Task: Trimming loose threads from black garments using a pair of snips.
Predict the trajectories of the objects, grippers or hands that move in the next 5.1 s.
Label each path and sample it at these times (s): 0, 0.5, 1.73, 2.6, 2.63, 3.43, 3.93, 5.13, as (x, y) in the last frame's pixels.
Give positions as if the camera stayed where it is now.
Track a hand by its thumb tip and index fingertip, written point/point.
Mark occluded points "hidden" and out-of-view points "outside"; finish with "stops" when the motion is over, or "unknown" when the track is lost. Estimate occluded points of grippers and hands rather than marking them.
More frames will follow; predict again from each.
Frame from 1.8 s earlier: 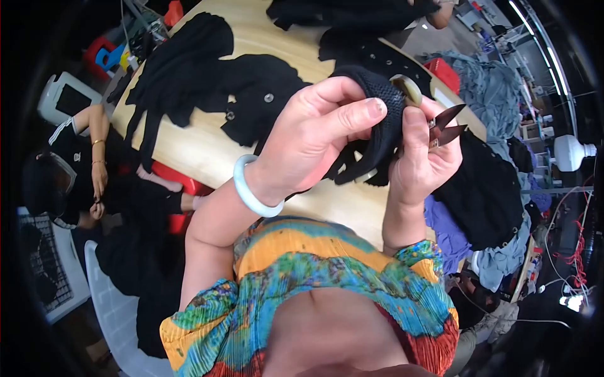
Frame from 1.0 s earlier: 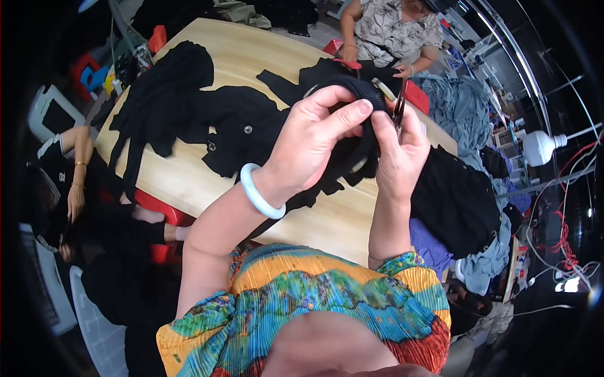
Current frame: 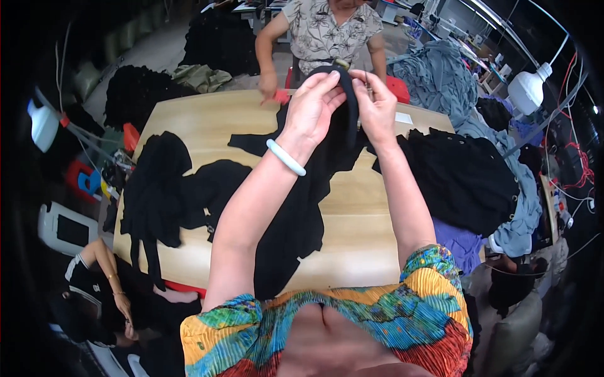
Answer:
metal thread snips: (369, 90) (364, 99) (363, 112) (355, 94) (354, 93) (344, 84) (342, 77) (346, 80)
black buttoned knit cardigan: (307, 184) (312, 169) (315, 165) (320, 154) (320, 153) (312, 155) stops
left hand: (334, 74)/(334, 74) (313, 77)/(313, 78) (318, 89)/(318, 87) (336, 88)/(335, 81) (336, 88)/(335, 80) (329, 91)/(338, 86) (331, 97)/(334, 89) (325, 81)/(328, 70)
right hand: (357, 82)/(354, 72) (351, 92)/(352, 84) (348, 109)/(347, 103) (349, 93)/(351, 82) (347, 92)/(349, 80) (334, 84)/(341, 77) (338, 81)/(341, 74) (337, 77)/(341, 75)

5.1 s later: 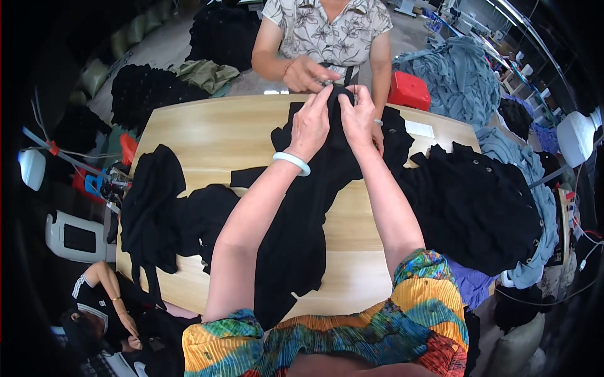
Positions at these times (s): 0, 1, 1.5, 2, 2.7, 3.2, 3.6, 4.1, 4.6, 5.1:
metal thread snips: (355, 97) (361, 139) (275, 242) (237, 246) (328, 285) (415, 318) (405, 314) (402, 287) (385, 244) (356, 271)
black buttoned knit cardigan: (310, 198) (256, 148) stops
black buttoned knit cardigan: (206, 219) (218, 229) (205, 241) (178, 296) (250, 352) outside outside (355, 346) (324, 328) (274, 351)
left hand: (325, 102)/(329, 86) (229, 237)/(220, 228) (221, 245)/(217, 242) (205, 282)/(203, 261) (249, 307)/(252, 284) (327, 338)/(340, 320) (309, 328)/(353, 304) (305, 294)/(345, 275) (321, 303)/(320, 290) (278, 329)/(288, 319)
right hand: (342, 93)/(349, 91) (344, 136)/(350, 132) (265, 245)/(265, 240) (227, 253)/(215, 231) (298, 294)/(298, 282) (374, 328)/(372, 313) (368, 329)/(362, 316) (374, 300)/(361, 291) (355, 244)/(358, 243) (347, 259)/(347, 263)

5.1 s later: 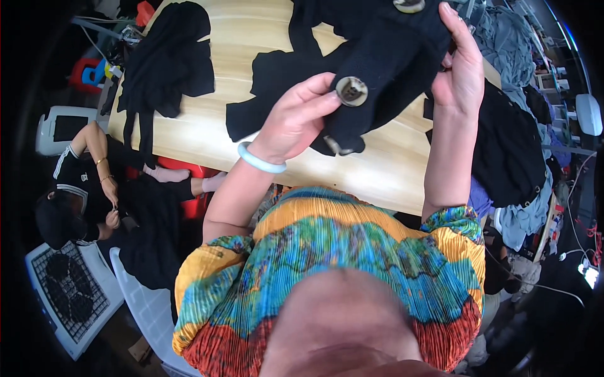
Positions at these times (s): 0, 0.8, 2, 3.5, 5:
metal thread snips: (436, 51) (386, 97) (402, 125) (376, 132) (373, 121)
black buttoned knit cardigan: (363, 75) (338, 112) (344, 106) (339, 104) (332, 96)
left hand: (339, 96)/(355, 84) (355, 88)/(364, 88) (332, 111)/(344, 95) (317, 116)/(329, 92) (312, 107)/(324, 84)
right hand: (446, 12)/(446, 15) (371, 103)/(374, 90) (392, 113)/(388, 99) (360, 139)/(373, 124) (360, 125)/(373, 111)

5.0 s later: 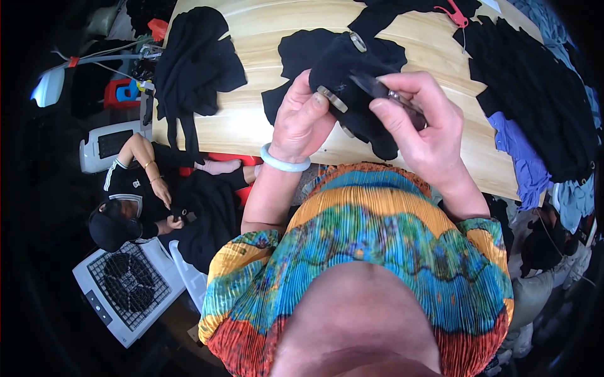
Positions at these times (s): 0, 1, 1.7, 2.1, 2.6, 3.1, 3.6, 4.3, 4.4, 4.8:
metal thread snips: (391, 97) (379, 106) (403, 68) (380, 89) (399, 68) (385, 87) (437, 87) (388, 119) (386, 117) (379, 113)
black buttoned knit cardigan: (342, 75) (347, 73) (349, 83) (343, 78) (344, 78) (341, 81) (350, 92) (340, 82) stops
left hand: (320, 92)/(330, 64) (328, 102)/(336, 78) (317, 83)/(333, 59) (307, 36)/(325, 30) (317, 56)/(351, 63) (341, 79)/(359, 74) (322, 87)/(355, 64) (318, 104)/(333, 65) (319, 103)/(334, 66) (322, 98)/(337, 66)
right hand: (376, 104)/(389, 85) (370, 118)/(378, 98) (383, 78)/(395, 57) (364, 98)/(368, 68) (375, 80)/(378, 51) (373, 97)/(367, 73) (399, 95)/(411, 68) (369, 131)/(381, 103) (368, 130)/(380, 102) (363, 120)/(374, 101)

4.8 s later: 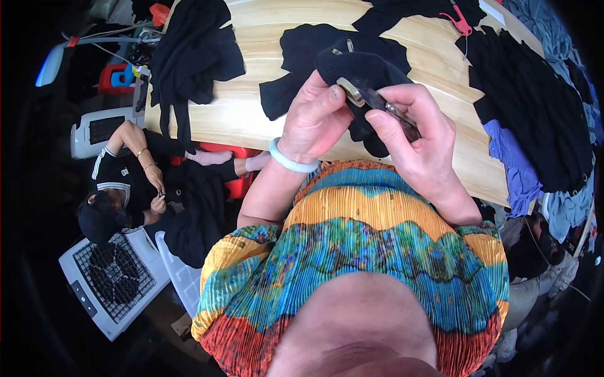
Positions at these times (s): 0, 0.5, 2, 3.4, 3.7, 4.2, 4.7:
metal thread snips: (389, 109) (411, 81) (399, 102) (400, 139) (399, 143) (442, 165) (513, 106)
black buttoned knit cardigan: (351, 72) (355, 80) (349, 74) (362, 85) (361, 88) (367, 85) (426, 87)
left hand: (333, 89)/(350, 59) (313, 64)/(346, 46) (352, 78)/(367, 73) (339, 118)/(358, 73) (335, 126)/(359, 82) (345, 103)/(366, 67) (427, 45)/(451, 48)
right hand: (372, 115)/(385, 97) (392, 87)/(406, 56) (390, 104)/(391, 87) (385, 152)/(395, 123) (386, 150)/(396, 126) (401, 149)/(431, 120) (472, 78)/(486, 66)

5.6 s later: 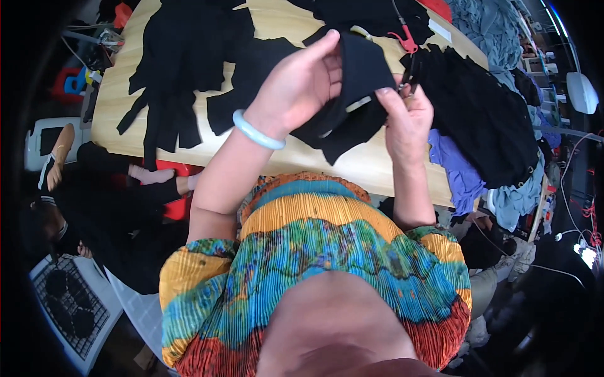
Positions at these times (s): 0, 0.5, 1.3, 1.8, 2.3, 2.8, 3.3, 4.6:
metal thread snips: (408, 80) (417, 89) (379, 120) (420, 125) (414, 120) (378, 134) (368, 130) (384, 96)
black buttoned knit cardigan: (349, 90) (332, 101) (322, 92) (334, 101) (340, 99) (338, 86) (334, 85) (327, 97)
left hand: (330, 35)/(357, 45) (339, 99)/(341, 80) (326, 106)/(346, 91) (319, 119)/(343, 84) (322, 124)/(341, 85) (327, 120)/(336, 88) (327, 126)/(337, 94) (320, 102)/(337, 100)
right hand: (381, 89)/(382, 78) (384, 86)/(392, 84) (358, 120)/(360, 97) (389, 114)/(393, 95) (391, 104)/(394, 90) (368, 141)/(377, 121) (356, 136)/(364, 121) (360, 104)/(372, 80)

